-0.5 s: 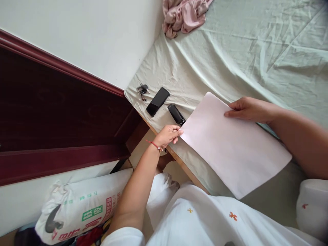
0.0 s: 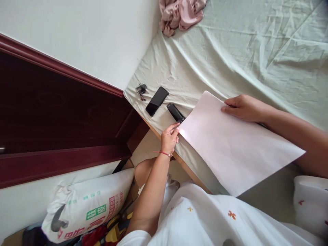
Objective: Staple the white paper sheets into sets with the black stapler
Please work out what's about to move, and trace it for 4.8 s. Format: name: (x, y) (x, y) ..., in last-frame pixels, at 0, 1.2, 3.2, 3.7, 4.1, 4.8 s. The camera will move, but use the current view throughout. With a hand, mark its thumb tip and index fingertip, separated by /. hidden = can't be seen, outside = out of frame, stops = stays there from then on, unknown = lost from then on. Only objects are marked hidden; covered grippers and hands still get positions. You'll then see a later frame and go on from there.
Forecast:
stack of white paper sheets: (237, 142) (235, 139) (220, 132) (213, 132) (215, 132) (218, 133)
left hand: (182, 127)/(180, 124) (180, 122)/(175, 119) (168, 131)/(180, 136) (183, 132)/(180, 132) (178, 133)/(177, 135) (171, 131)/(173, 134)
right hand: (220, 110)/(233, 112) (223, 103)/(235, 109) (219, 101)/(229, 107) (215, 116)/(213, 110) (217, 113)/(217, 112) (217, 113)/(218, 112)

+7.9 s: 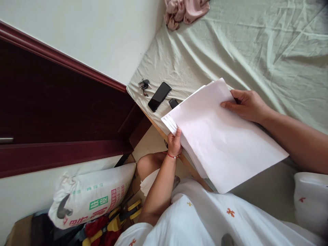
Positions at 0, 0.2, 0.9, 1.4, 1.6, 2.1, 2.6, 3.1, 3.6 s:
stack of white paper sheets: (222, 135) (222, 135) (217, 132) (217, 133) (215, 131) (216, 133) (217, 133) (217, 132) (215, 131)
right hand: (222, 106)/(234, 106) (222, 106)/(235, 106) (221, 101)/(226, 103) (220, 102)/(226, 104) (220, 102)/(227, 104) (223, 101)/(230, 105) stops

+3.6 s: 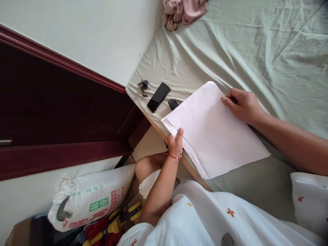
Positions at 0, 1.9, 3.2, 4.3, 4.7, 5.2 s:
stack of white paper sheets: (214, 131) (176, 97) (198, 111) (188, 108) (189, 115) (230, 149)
left hand: (181, 128)/(181, 126) (148, 117)/(154, 112) unknown
right hand: (221, 100)/(229, 104) (218, 121)/(209, 117) (220, 119)/(220, 112) (216, 120)/(231, 120) (220, 104)/(223, 107) (228, 107)/(215, 105)

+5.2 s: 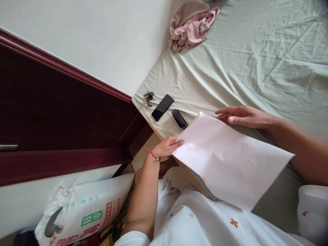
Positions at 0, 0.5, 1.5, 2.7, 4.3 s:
stack of white paper sheets: (230, 157) (235, 157) (228, 152) (232, 150) (224, 147)
left hand: (187, 142)/(183, 148) (192, 136)/(186, 136) (174, 131)/(176, 121) (181, 128)/(180, 122) unknown
right hand: (226, 118)/(215, 116) (218, 126)/(224, 129) (219, 121)/(230, 123) (219, 120)/(227, 123) (218, 120)/(215, 120)

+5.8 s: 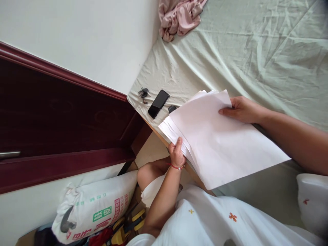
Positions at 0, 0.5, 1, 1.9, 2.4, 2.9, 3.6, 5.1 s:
stack of white paper sheets: (221, 139) (216, 135) (216, 135) (218, 137) (215, 135) (213, 135) (201, 130) (187, 110)
left hand: (180, 137)/(183, 137) (180, 137)/(183, 137) (182, 136)/(183, 135) (185, 138)/(184, 135) (189, 138)/(186, 135) (188, 139)/(183, 134) (182, 137)/(177, 132) (160, 135)/(155, 131)
right hand: (217, 115)/(218, 115) (217, 115)/(218, 115) (217, 116)/(216, 112) (217, 116)/(215, 112) (214, 116)/(213, 111) (216, 119)/(215, 114) (216, 124)/(209, 110) (221, 109)/(215, 105)

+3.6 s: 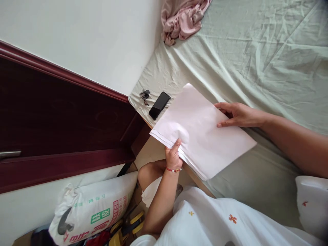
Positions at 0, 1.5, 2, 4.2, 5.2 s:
stack of white paper sheets: (201, 132) (188, 112) (188, 118) (194, 110) (214, 144)
left hand: (182, 138)/(177, 133) (161, 136)/(156, 132) (166, 139)/(158, 130) (169, 137)/(171, 143) (167, 141)/(164, 150)
right hand: (216, 126)/(209, 112) (221, 111)/(215, 107) (218, 120)/(216, 118) (216, 119)/(212, 109) (228, 120)/(217, 116)

